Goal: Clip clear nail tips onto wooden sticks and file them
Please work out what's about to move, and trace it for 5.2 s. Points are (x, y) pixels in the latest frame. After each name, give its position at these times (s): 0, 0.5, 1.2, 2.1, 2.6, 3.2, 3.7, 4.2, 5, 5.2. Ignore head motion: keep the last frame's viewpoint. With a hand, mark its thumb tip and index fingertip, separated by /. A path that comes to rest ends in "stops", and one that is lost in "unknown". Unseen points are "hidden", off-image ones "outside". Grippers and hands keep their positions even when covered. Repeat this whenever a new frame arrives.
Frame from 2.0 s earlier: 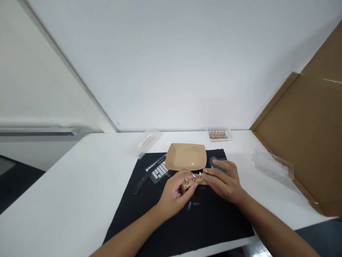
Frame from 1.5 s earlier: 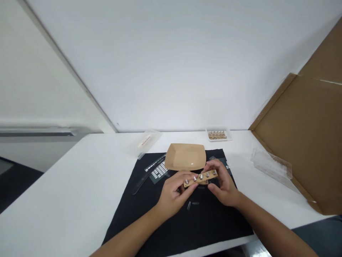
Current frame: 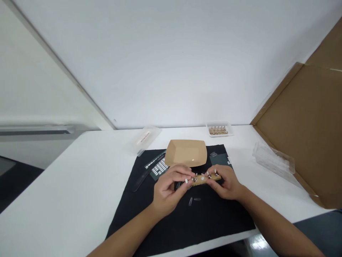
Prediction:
wooden nail stand strip: (203, 179) (227, 145) (226, 149) (225, 152) (224, 153) (225, 151) stops
metal nail holder peg: (186, 183) (199, 190) (200, 189) (198, 183) (197, 183) (198, 182) (196, 181) (198, 183) (201, 187) (203, 185)
small white nail tip: (186, 181) (199, 191) (200, 189) (199, 183) (197, 183) (198, 182) (196, 180) (197, 183) (197, 187) (199, 185)
left hand: (190, 180)/(191, 181) (199, 188)/(201, 188) (198, 187)/(202, 188) (196, 183)/(200, 183) (196, 182)/(199, 182) (197, 181)/(200, 181) (196, 180)/(199, 180) (198, 183)/(199, 183) (201, 188)/(201, 186) (199, 188)/(201, 183)
right hand: (207, 182)/(207, 178) (228, 146)/(229, 144) (226, 148)/(228, 148) (227, 152)/(231, 147) (227, 153)/(229, 152) (228, 152)/(229, 153) (220, 160)/(218, 155) (198, 188)/(195, 188) (200, 192)/(198, 191) (202, 190)/(201, 191)

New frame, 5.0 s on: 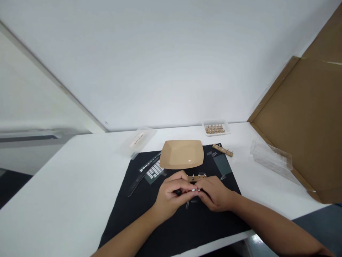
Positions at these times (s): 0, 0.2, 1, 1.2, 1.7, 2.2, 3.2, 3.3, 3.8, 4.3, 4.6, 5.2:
metal nail holder peg: (197, 190) (199, 188) (198, 183) (197, 185) (196, 188) (198, 188) (195, 189) (196, 189) (195, 186) stops
left hand: (197, 191)/(197, 189) (195, 191)/(196, 187) (193, 185)/(194, 187) (192, 187)/(193, 188) (191, 188)/(191, 190) (192, 186)/(195, 185) (193, 187)/(196, 187) (193, 188)/(197, 187) (192, 186)/(196, 186) (192, 187)/(197, 187) (193, 186)/(197, 186) (194, 189)/(195, 187)
right hand: (196, 195)/(194, 194) (198, 193)/(197, 194) (197, 187)/(196, 187) (196, 188)/(197, 189) (195, 192)/(194, 192) (196, 194)/(197, 195) (197, 193)/(199, 201) (198, 193)/(198, 201) (197, 190)/(196, 192) (197, 187)/(199, 190) (198, 184)/(198, 187) (200, 183)/(199, 186)

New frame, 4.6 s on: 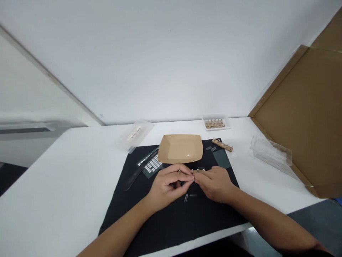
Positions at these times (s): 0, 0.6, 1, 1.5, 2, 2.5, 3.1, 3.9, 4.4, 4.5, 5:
left hand: (191, 181)/(195, 181) (192, 184)/(193, 182) (192, 186)/(189, 186) (193, 187)/(190, 184) (194, 185)/(193, 181) (194, 184)/(192, 182) (195, 184)/(192, 180) (193, 178)/(193, 180) (193, 180)/(193, 178) (193, 179)/(193, 178) (188, 176)/(190, 175)
right hand: (197, 179)/(197, 182) (198, 178)/(198, 181) (197, 180)/(197, 183) (195, 181)/(198, 186) (197, 180)/(197, 184) (199, 179)/(198, 181) (194, 181)/(198, 183) (195, 181)/(194, 181) (195, 180)/(192, 175) stops

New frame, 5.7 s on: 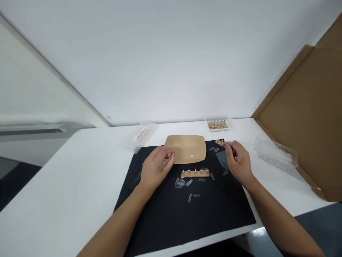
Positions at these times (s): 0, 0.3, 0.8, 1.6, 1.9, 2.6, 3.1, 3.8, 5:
wooden nail stand strip: (224, 145) (224, 145) (224, 145) (224, 145) (224, 145) (224, 145) (224, 145) (225, 146) (197, 165)
metal nail holder peg: hidden hidden hidden (197, 182) (197, 182) (198, 183) (196, 179) (196, 180) (195, 173)
left hand: (171, 153)/(174, 155) (171, 152)/(174, 150) (174, 156)/(175, 156) (197, 184)/(200, 175) (198, 184)/(200, 178) (198, 186)/(200, 181) (195, 181)/(197, 179) (196, 181)/(199, 180) (193, 174)/(195, 174)
right hand: (227, 145)/(221, 146) (229, 144)/(223, 145) (218, 154)/(212, 152) (199, 183)/(194, 180) (197, 186)/(195, 181) (196, 187)/(194, 180) (227, 150)/(228, 142) (230, 149)/(231, 148) (205, 170)/(202, 164)

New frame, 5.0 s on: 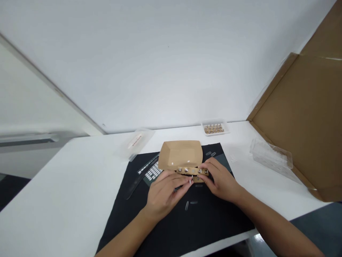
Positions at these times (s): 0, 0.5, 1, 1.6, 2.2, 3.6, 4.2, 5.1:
wooden nail stand strip: (192, 171) (193, 177) (192, 179) (191, 179) (192, 180) (194, 175) (202, 160) (219, 147)
metal nail holder peg: (191, 180) (190, 180) (190, 180) (190, 182) (189, 183) (194, 175) (201, 160) hidden
metal peg with white nail tip: (186, 169) (185, 175) (183, 182) (182, 183) (183, 183) (187, 176) (187, 186) (194, 188)
left hand: (190, 181)/(191, 180) (187, 180)/(189, 179) (189, 179)/(189, 179) (188, 182)/(189, 180) (186, 182)/(189, 181) (185, 177)/(189, 172) (185, 182)/(191, 181) (193, 190)/(197, 191)
right hand: (202, 176)/(198, 170) (198, 182)/(195, 177) (197, 183)/(196, 178) (198, 184)/(197, 179) (198, 185)/(197, 179) (202, 177)/(200, 172) (209, 164)/(208, 159) (223, 150)/(225, 146)

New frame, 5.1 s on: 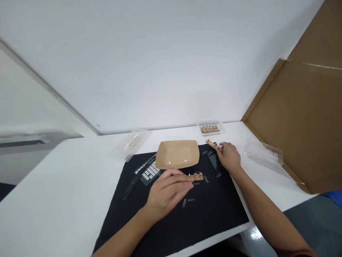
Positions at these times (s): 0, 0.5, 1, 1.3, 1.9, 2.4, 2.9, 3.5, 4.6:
metal peg with white nail tip: (191, 184) (181, 177) (189, 180) (188, 186) (193, 185) (193, 187) (192, 183) (192, 183) (189, 184)
left hand: (190, 186)/(194, 187) (184, 178)/(183, 176) (189, 182)/(189, 182) (191, 185)/(190, 187) (190, 188)/(195, 183) (189, 186)/(194, 185) (190, 185)/(194, 181) (189, 185)/(193, 183) (186, 183)/(187, 187)
right hand: (219, 149)/(220, 145) (189, 185)/(188, 180) (188, 189)/(186, 184) (190, 193)/(189, 189) (194, 188)/(194, 189) (193, 194)/(195, 191) (196, 181)/(198, 194) (195, 182)/(196, 195) (190, 187)/(193, 191)

